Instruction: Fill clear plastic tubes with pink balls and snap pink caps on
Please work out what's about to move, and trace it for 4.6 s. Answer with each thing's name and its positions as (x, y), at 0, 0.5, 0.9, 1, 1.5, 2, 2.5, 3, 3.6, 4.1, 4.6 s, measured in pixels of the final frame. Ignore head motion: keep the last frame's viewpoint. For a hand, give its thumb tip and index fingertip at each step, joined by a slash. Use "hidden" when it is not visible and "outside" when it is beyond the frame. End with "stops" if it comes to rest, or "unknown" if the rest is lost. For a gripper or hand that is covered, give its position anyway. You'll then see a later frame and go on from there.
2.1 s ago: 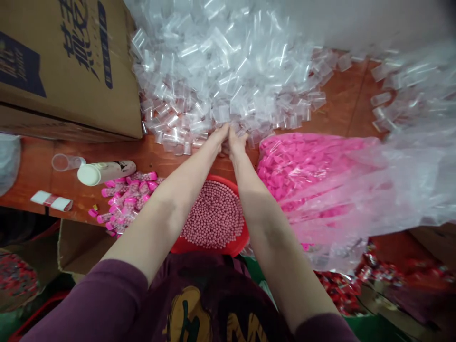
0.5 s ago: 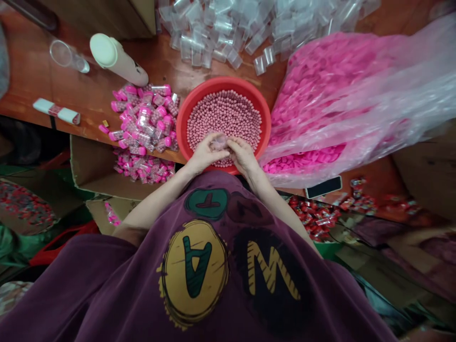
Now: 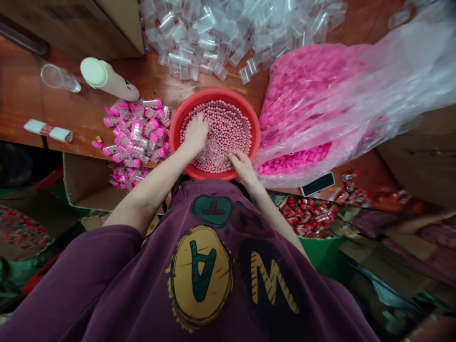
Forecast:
clear plastic tube: hidden (222, 136) (219, 147) (220, 147) (219, 153) (213, 150) (227, 160) (240, 158) (236, 160) (232, 161) (227, 151)
pink plastic cap: hidden hidden hidden hidden hidden hidden hidden (287, 162) (245, 152) (238, 156) (232, 145)
left hand: (211, 129)/(212, 126) (224, 143)/(225, 138) (217, 150)/(223, 143) (218, 148)/(222, 145) (221, 139)/(223, 149) (217, 141)/(216, 147) (235, 151)/(231, 158) (244, 162)/(246, 158) (247, 156)/(240, 161) (244, 155)/(238, 160) (239, 143)/(230, 147)
right hand: (225, 153)/(227, 155) (228, 158)/(228, 159) (232, 142)/(226, 135) (227, 148)/(221, 138) (221, 150)/(224, 147) (274, 164)/(268, 170) (268, 156)/(272, 155) (281, 161)/(282, 155) (245, 159)/(244, 149) (240, 160)/(235, 155) (234, 148)/(229, 145)

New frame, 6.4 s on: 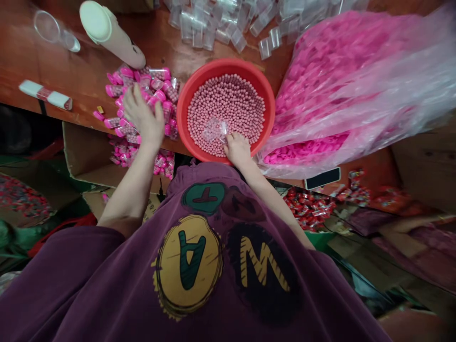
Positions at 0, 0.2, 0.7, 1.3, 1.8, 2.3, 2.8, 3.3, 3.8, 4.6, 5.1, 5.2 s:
clear plastic tube: hidden hidden hidden (233, 111) (228, 125) (223, 135) (222, 135) (223, 134) (235, 145) (242, 139) (246, 150) (246, 151)
left hand: (157, 106)/(141, 83) (214, 132)/(219, 129) (224, 102)/(227, 103) (235, 120)/(240, 112) (227, 125)/(234, 130) (226, 126)/(227, 134) (222, 127)/(225, 136) (231, 123)/(230, 132) (245, 135)/(247, 145) (249, 127)/(256, 130) (255, 140)/(255, 145) (253, 142)/(253, 145)
right hand: (225, 145)/(226, 138) (227, 145)/(227, 139) (230, 148)/(227, 147) (237, 140)/(231, 137) (236, 130)/(226, 114) (230, 137)/(227, 129) (231, 135)/(234, 130) (283, 147)/(283, 148) (272, 151)/(276, 147) unknown

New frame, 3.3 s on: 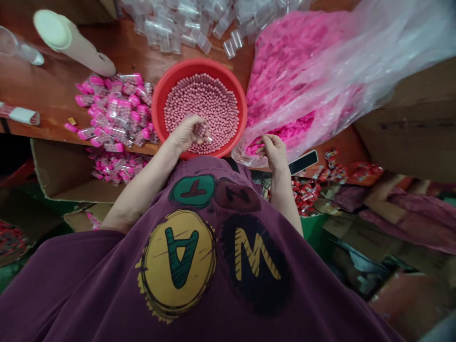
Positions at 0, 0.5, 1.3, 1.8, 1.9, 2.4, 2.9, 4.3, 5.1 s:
clear plastic tube: (200, 129) (214, 139) (219, 131) (223, 141) (224, 142) (221, 137) (222, 137) (225, 145) (224, 136)
pink plastic cap: hidden hidden hidden (229, 123) (227, 124) (222, 120) (222, 121) (230, 137) (226, 128)
left hand: (206, 118)/(207, 127) (222, 128)/(225, 138) (222, 118)/(230, 121) (230, 130)/(231, 135) (229, 132)/(230, 135) (231, 129)/(226, 134) (228, 126)/(226, 129) (232, 139)/(228, 143) (227, 135)/(226, 132)
right hand: (260, 136)/(261, 138) (253, 143)/(256, 140) unknown

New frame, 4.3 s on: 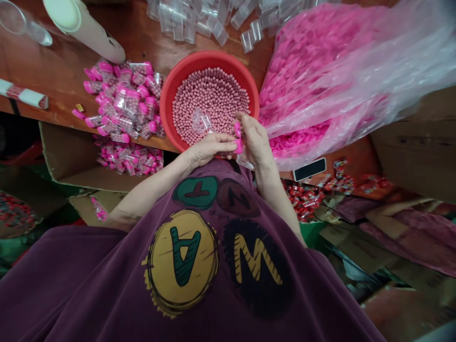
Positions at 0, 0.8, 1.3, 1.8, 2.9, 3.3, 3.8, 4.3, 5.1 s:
clear plastic tube: (232, 147) (232, 136) (225, 139) hidden hidden hidden hidden hidden hidden
pink plastic cap: (238, 139) (235, 128) (227, 131) hidden hidden hidden hidden hidden hidden
clear plastic tube: hidden hidden hidden hidden (224, 118) (224, 121) (219, 126) stops
left hand: (240, 141)/(235, 145) (235, 136)/(234, 133) (229, 134)/(230, 138) unknown
right hand: (245, 115)/(231, 118) (223, 143)/(230, 118) (217, 144)/(223, 127) (205, 126)/(209, 116) (231, 137)/(227, 135) (236, 121)/(230, 113) (223, 129)/(221, 124) (220, 127)/(223, 125) (272, 148)/(267, 146)

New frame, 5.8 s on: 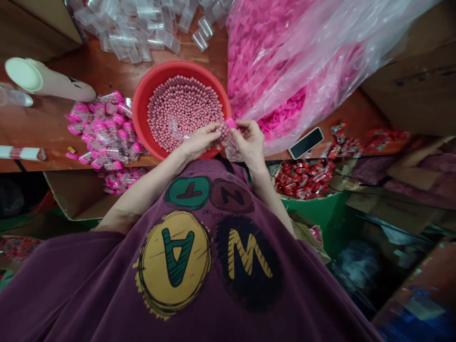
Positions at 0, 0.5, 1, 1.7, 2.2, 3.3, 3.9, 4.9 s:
clear plastic tube: (223, 133) (219, 137) (217, 140) (208, 145) hidden hidden hidden hidden
pink plastic cap: (231, 123) (224, 130) (225, 133) (210, 136) hidden hidden hidden hidden
clear plastic tube: hidden (186, 137) (186, 137) (186, 137) (186, 137) hidden (198, 125) (208, 133)
left hand: (229, 131)/(228, 130) (230, 130)/(226, 136) (226, 133)/(221, 139) (213, 137)/(211, 143) unknown
right hand: (231, 129)/(233, 125) (225, 133)/(219, 131) (231, 131)/(229, 120) (201, 150)/(206, 138) (193, 141)/(190, 133) (229, 140)/(228, 139) (224, 124)/(221, 120) (261, 131)/(257, 130)

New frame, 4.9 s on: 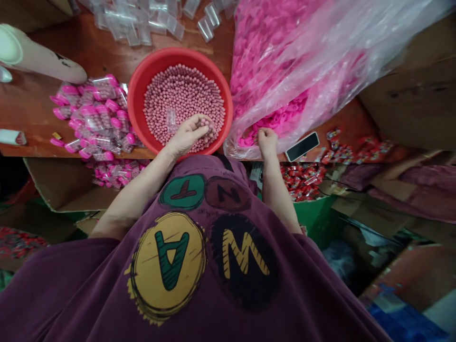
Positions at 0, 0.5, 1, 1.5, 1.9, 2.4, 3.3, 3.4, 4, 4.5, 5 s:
clear plastic tube: (207, 128) (216, 128) (220, 127) (218, 129) (218, 130) (215, 133) (208, 138) (207, 137) (204, 130) (210, 127) (212, 130)
pink plastic cap: hidden hidden (259, 136) (253, 143) (256, 135) (248, 128) (218, 110) (217, 110) (220, 106) (223, 109) (224, 110)
left hand: (212, 125)/(209, 123) (214, 132)/(224, 120) (220, 136)/(229, 114) (220, 139)/(228, 119) (221, 138)/(227, 121) (223, 134)/(223, 127) (213, 126)/(219, 132) (211, 126)/(217, 131) (204, 122)/(213, 116) (209, 139)/(216, 116) (210, 138)/(218, 120)
right hand: (260, 130)/(256, 129) (243, 131)/(245, 128) (256, 136)/(260, 140) (253, 142)/(256, 145) (262, 129)/(256, 132) (244, 132)/(244, 130) (218, 119)/(216, 112) (216, 120)/(215, 112) (218, 116)/(223, 109) (224, 116)/(225, 115) (226, 118)/(226, 116)

